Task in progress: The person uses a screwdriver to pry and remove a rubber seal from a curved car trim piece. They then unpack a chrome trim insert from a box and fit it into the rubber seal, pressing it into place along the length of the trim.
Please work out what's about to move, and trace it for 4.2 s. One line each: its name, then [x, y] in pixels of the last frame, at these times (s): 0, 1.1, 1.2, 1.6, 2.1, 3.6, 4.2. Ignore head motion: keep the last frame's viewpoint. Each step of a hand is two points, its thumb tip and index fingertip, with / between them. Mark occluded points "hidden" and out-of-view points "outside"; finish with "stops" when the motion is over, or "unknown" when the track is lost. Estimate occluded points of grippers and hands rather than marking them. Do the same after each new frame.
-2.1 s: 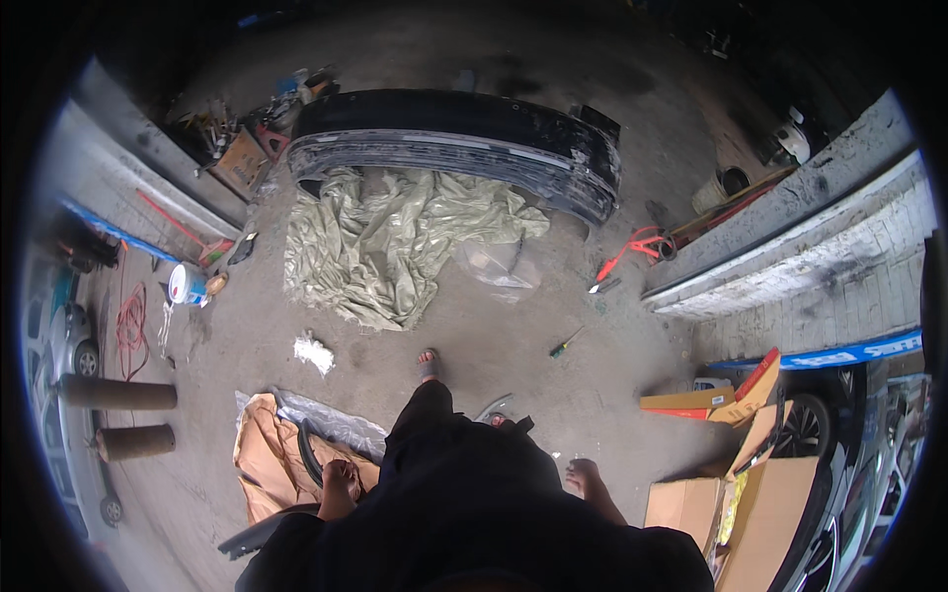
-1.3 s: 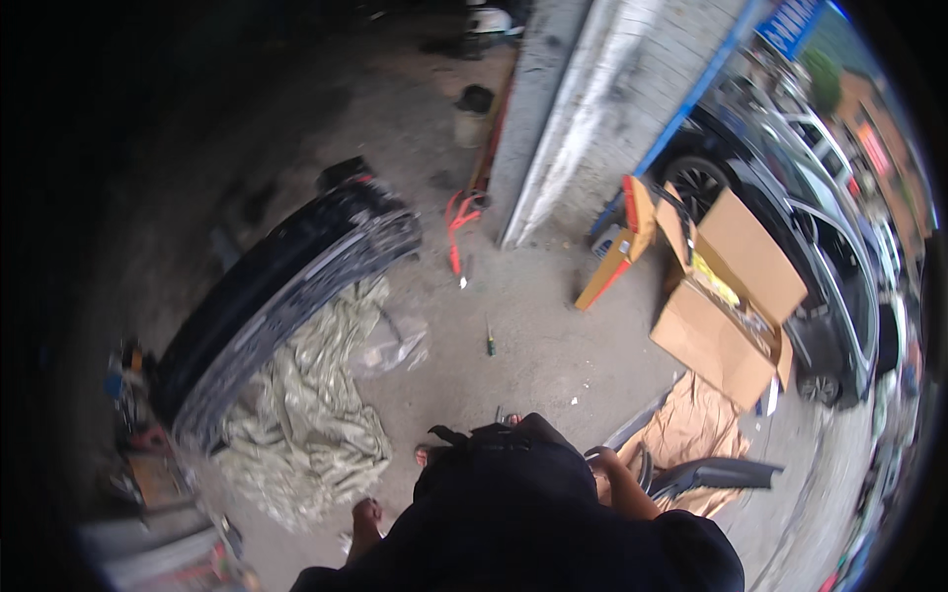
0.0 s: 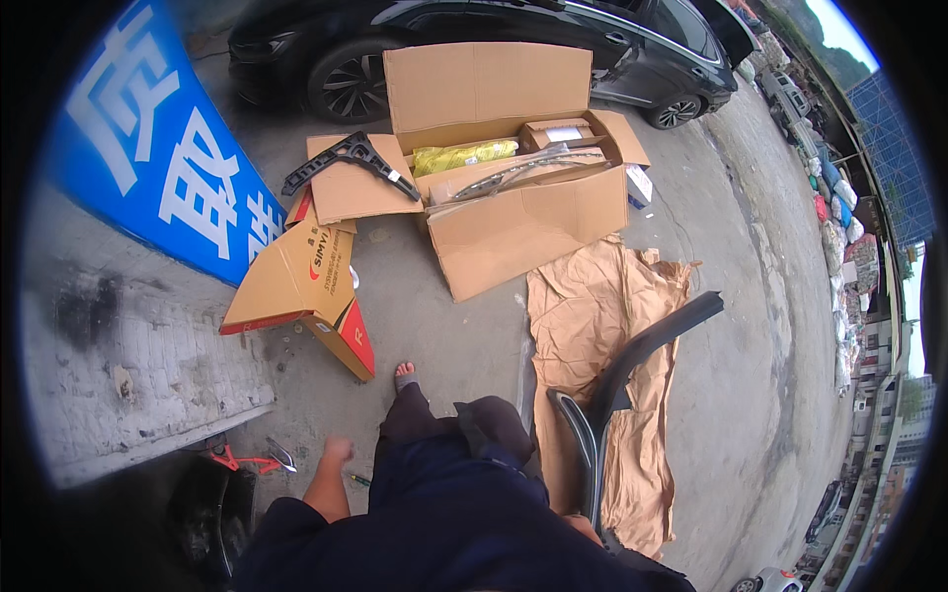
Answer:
yellow printed plastic bag: [464, 155] [464, 155] [464, 155] [470, 157] [466, 144] [520, 375] [532, 370]
white foam wrapping sleeve: hidden [519, 136] [519, 136] [518, 140] [515, 118] [497, 488] [480, 485]
left hand: [352, 439]/[354, 439] [431, 187]/[422, 177] [450, 167]/[438, 156] [459, 163]/[457, 144] [445, 145]/[446, 145] [559, 308]/[559, 309] [575, 320]/[577, 321]
right hand: [563, 520]/[560, 518] [547, 337]/[543, 339] [536, 374]/[530, 379] [509, 377]/[502, 383] [501, 376]/[496, 380] [483, 434]/[502, 434] [495, 408]/[516, 416]

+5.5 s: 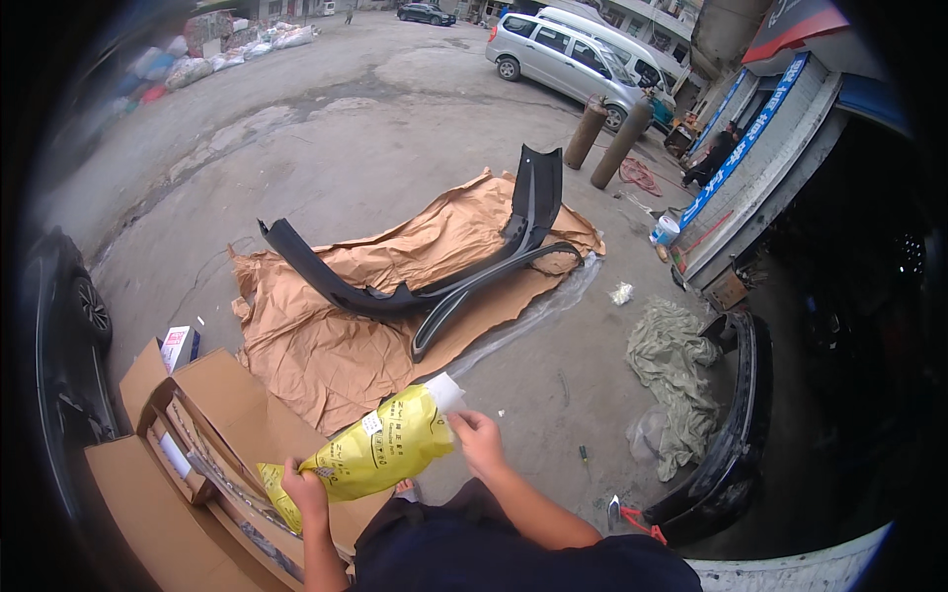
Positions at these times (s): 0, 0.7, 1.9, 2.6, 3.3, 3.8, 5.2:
yellow printed plastic bag: [370, 451] [348, 489] [400, 461] [386, 487] [410, 479] [418, 469] [465, 483]
white foam wrapping sleeve: [443, 394] [423, 426] [476, 431] [461, 459] [502, 466] [507, 465] [554, 413]
left hand: [300, 474]/[302, 468] [301, 506]/[298, 492] [329, 472]/[333, 469] [320, 488]/[327, 478] [335, 460]/[343, 456] [341, 450]/[344, 448] [425, 511]/[411, 490]
right hand: [445, 422]/[447, 415] [418, 459]/[407, 440] [451, 459]/[447, 430] [444, 451]/[435, 449] [469, 477]/[470, 464] [498, 471]/[489, 457] [553, 407]/[541, 396]

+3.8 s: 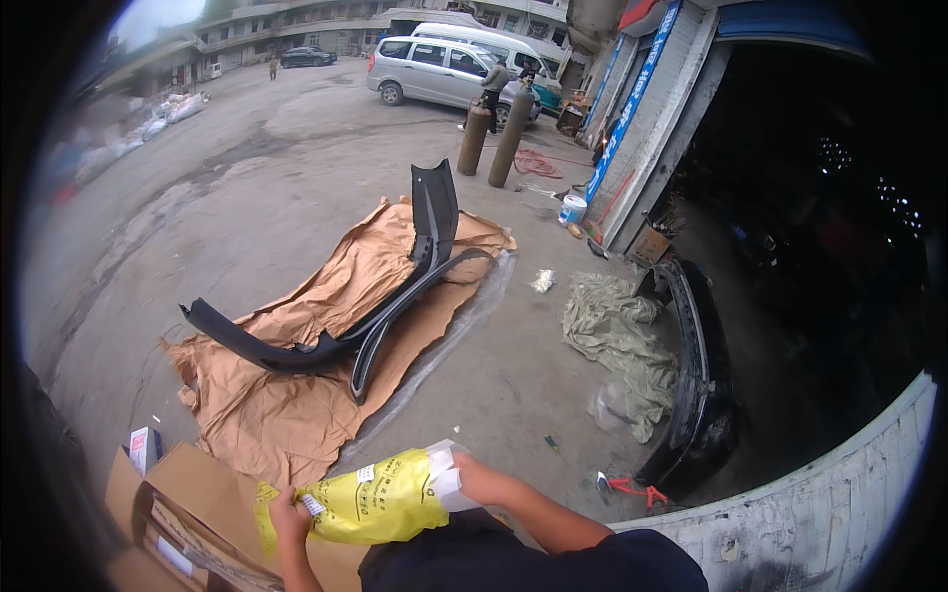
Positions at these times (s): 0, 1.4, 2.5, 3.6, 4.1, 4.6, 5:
yellow printed plastic bag: [364, 502] [415, 509] [417, 422] stops
white foam wrapping sleeve: [449, 477] [471, 415] [508, 401] [500, 349] [498, 370] [494, 378] [480, 391]
chrome trim insert: hidden hidden hidden [519, 368] [542, 402] [513, 391] [510, 418]
left hand: [296, 503]/[298, 500] [389, 540]/[371, 523] [403, 427]/[401, 424] [545, 419]/[530, 410] [536, 425]/[534, 411] [471, 442]/[470, 439] [459, 437]/[452, 431]
right hand: [437, 485]/[424, 473] [468, 409]/[455, 402] [539, 392]/[526, 362] [543, 387]/[519, 371] [535, 421]/[519, 402] [556, 409]/[526, 404] [522, 445]/[497, 425]

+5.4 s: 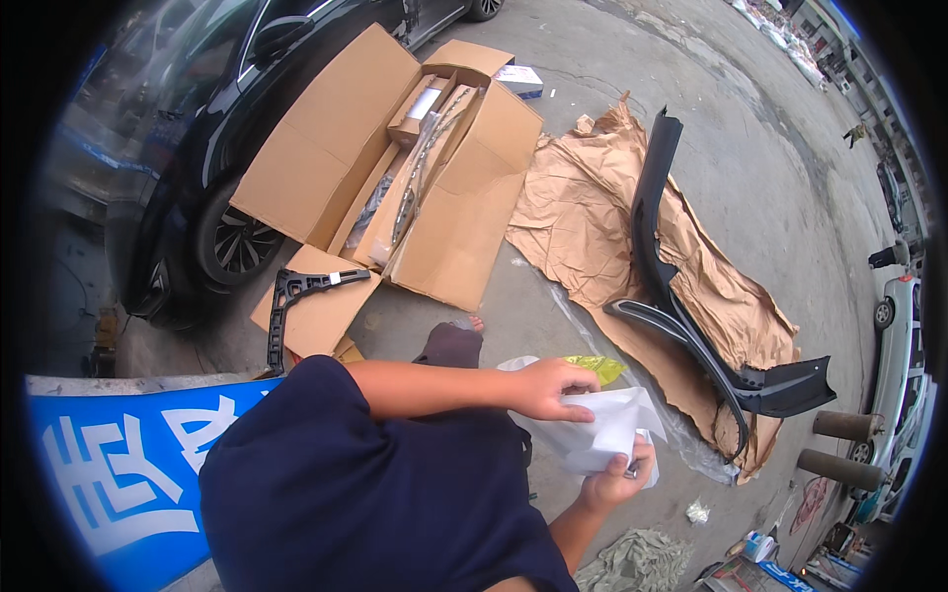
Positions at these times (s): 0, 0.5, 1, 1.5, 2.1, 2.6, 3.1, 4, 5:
white foam wrapping sleeve: [595, 426] [589, 331] [549, 275] [432, 202] [388, 232] [326, 344] hidden hidden hidden
chrome trim insert: [630, 469] [604, 408] [581, 358] [561, 318] [610, 427] [603, 460] [619, 533] [659, 545] [660, 571]
left hand: [588, 413]/[591, 391] [504, 261]/[530, 277] [464, 196]/[474, 203] [347, 153]/[354, 160] [338, 245]/[335, 245] [251, 316]/[247, 304] [656, 449]/[661, 437] [670, 477]/[678, 476] [684, 517]/[697, 506]
right hand: [614, 455]/[621, 457] [640, 392]/[708, 397] [662, 360]/[675, 356] [719, 346]/[698, 352] [707, 493]/[685, 486] [660, 567]/[648, 571] outside outside outside

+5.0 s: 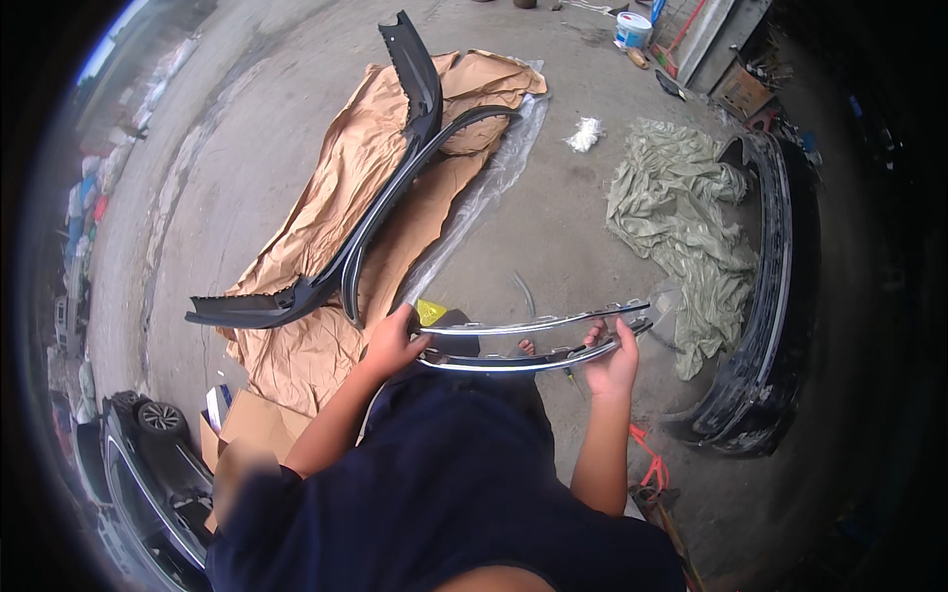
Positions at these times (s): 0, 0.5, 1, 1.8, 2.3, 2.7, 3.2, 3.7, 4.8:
chrome trim insert: [526, 342] [515, 325] [516, 176] [578, 109] [620, 58] [606, 43] outside outside [474, 116]
left hand: [430, 336]/[414, 320] [420, 354]/[412, 343] [453, 258]/[443, 245] [431, 151]/[427, 146] [377, 292]/[382, 302] [422, 220]/[419, 230] [533, 13]/[520, 6] [508, 12]/[509, 17] [467, 135]/[468, 139]
right hand: [622, 320]/[611, 312] [586, 301]/[572, 294] [506, 188]/[525, 179] [591, 84]/[593, 86] [629, 55]/[632, 50] [619, 42]/[614, 31] [571, 1]/outside outside [487, 102]/[482, 97]

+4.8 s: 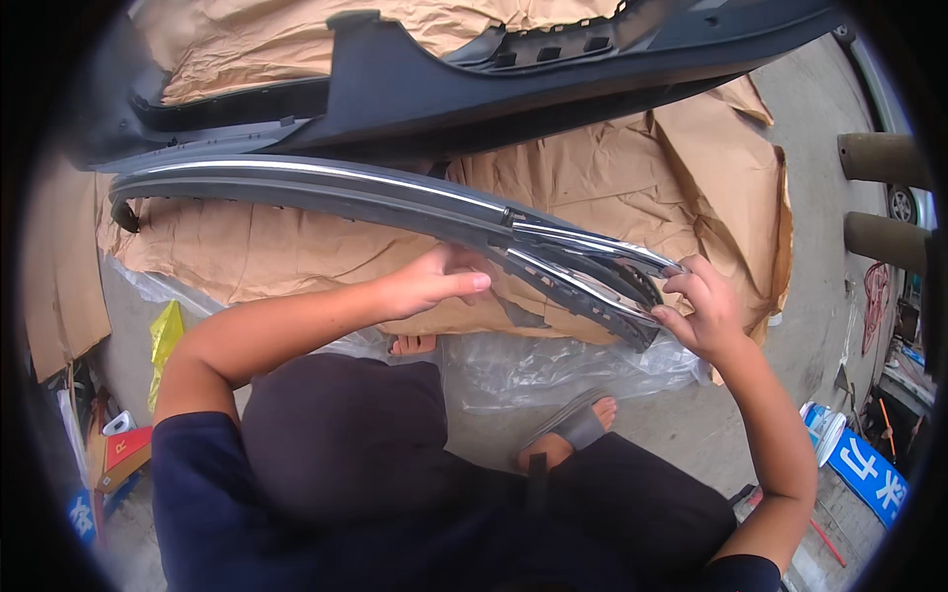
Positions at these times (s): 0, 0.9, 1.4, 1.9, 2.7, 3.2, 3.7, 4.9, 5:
chrome trim insert: [590, 269] [595, 248] [760, 264] [756, 277] [655, 312] [649, 319] [611, 323] [625, 309] [623, 307]
left hand: [484, 282]/[494, 262] [527, 276]/[549, 256] [519, 265]/[538, 268] [557, 353]/[558, 341] [611, 313]/[674, 256] [609, 321]/[674, 311] [626, 344]/[662, 318] [631, 296]/[678, 296] [632, 297]/[680, 297]
right hand: [654, 312]/[673, 290] [641, 308]/[665, 282] [732, 307]/[755, 281] [719, 339]/[740, 306] [687, 311]/[696, 287] [681, 349]/[680, 342] [643, 365]/[663, 329] [638, 356]/[661, 330] [639, 354]/[662, 328]

